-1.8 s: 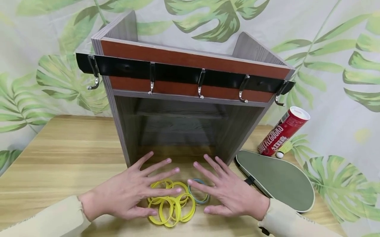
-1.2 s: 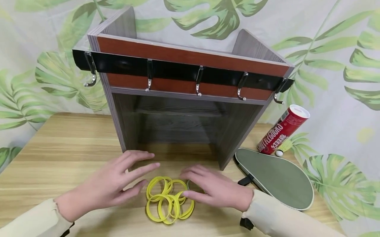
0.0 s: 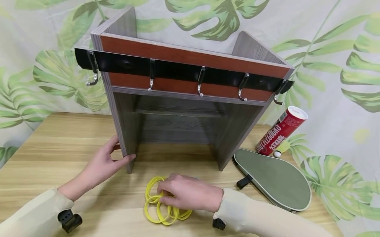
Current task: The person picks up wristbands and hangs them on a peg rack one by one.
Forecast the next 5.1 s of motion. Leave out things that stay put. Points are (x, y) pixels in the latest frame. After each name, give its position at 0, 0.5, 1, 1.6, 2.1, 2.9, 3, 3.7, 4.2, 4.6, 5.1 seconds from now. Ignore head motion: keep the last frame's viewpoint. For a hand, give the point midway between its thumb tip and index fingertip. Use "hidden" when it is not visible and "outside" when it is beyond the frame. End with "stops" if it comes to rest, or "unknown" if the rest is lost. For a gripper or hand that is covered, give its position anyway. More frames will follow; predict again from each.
yellow wristband: (156, 210) (157, 210) (159, 210) (161, 214) (160, 212) (142, 197) (138, 190) (101, 109) (95, 95) stops
right hand: (156, 198) (158, 196) (154, 195) (156, 201) (154, 200) (147, 186) (145, 179) (122, 115) (114, 106) (114, 112) (127, 117)

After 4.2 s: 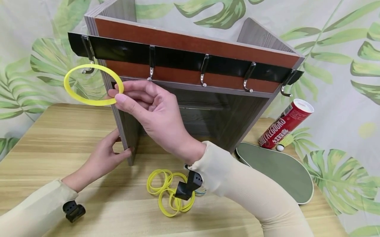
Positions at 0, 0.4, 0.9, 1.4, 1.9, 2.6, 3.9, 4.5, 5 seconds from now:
yellow wristband: (158, 181) (158, 181) (158, 181) (158, 181) (158, 181) (157, 181) (150, 167) (149, 134) (148, 107)
right hand: (113, 97) (113, 103) (127, 109) (149, 136) (156, 167) (153, 171) (153, 156) (159, 125) (165, 106)

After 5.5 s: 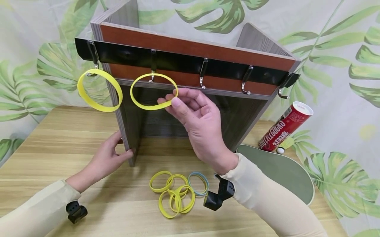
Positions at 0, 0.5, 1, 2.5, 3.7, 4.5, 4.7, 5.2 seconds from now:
yellow wristband: (170, 204) (170, 204) (170, 204) (170, 205) (165, 191) (181, 133) (189, 119) (198, 98)
right hand: (168, 99) (163, 106) (164, 110) (161, 191) (163, 176) (190, 125) (199, 113) (209, 100)

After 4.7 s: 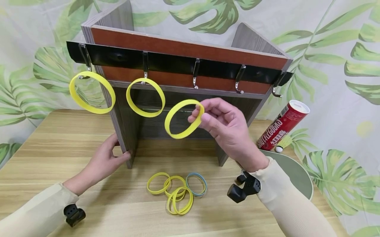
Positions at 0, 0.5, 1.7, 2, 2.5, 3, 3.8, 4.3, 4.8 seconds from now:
yellow wristband: (184, 119) (193, 98) stops
yellow wristband: (183, 200) (183, 200) (183, 200) (183, 200) (183, 200) (183, 201) (184, 201) (184, 199) (192, 181)
right hand: (193, 113) (203, 100) (197, 108) (187, 123) (169, 176) (171, 188) (173, 187) (176, 185) (187, 166)

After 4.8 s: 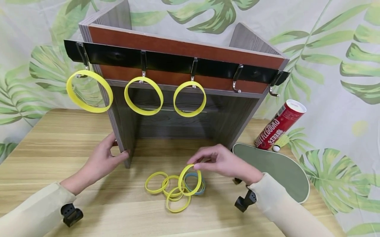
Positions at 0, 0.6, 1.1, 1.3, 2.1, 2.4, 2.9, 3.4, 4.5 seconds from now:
yellow wristband: (190, 180) (215, 134) (233, 103) (229, 102) (226, 101) (229, 101) stops
right hand: (185, 165) (220, 121) (243, 98) (238, 98) (229, 106) (221, 115) (186, 152) (174, 184) (174, 187)

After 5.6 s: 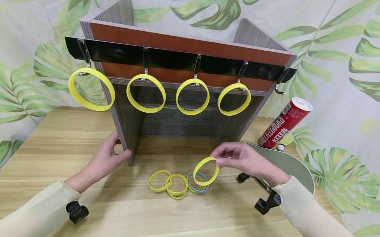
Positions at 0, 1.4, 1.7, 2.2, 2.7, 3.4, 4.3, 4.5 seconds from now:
yellow wristband: (206, 171) (275, 102) (271, 103) (269, 103) (272, 104) stops
right hand: (208, 159) (281, 100) (275, 105) (268, 112) (243, 133) (201, 167) (196, 180) (196, 179)

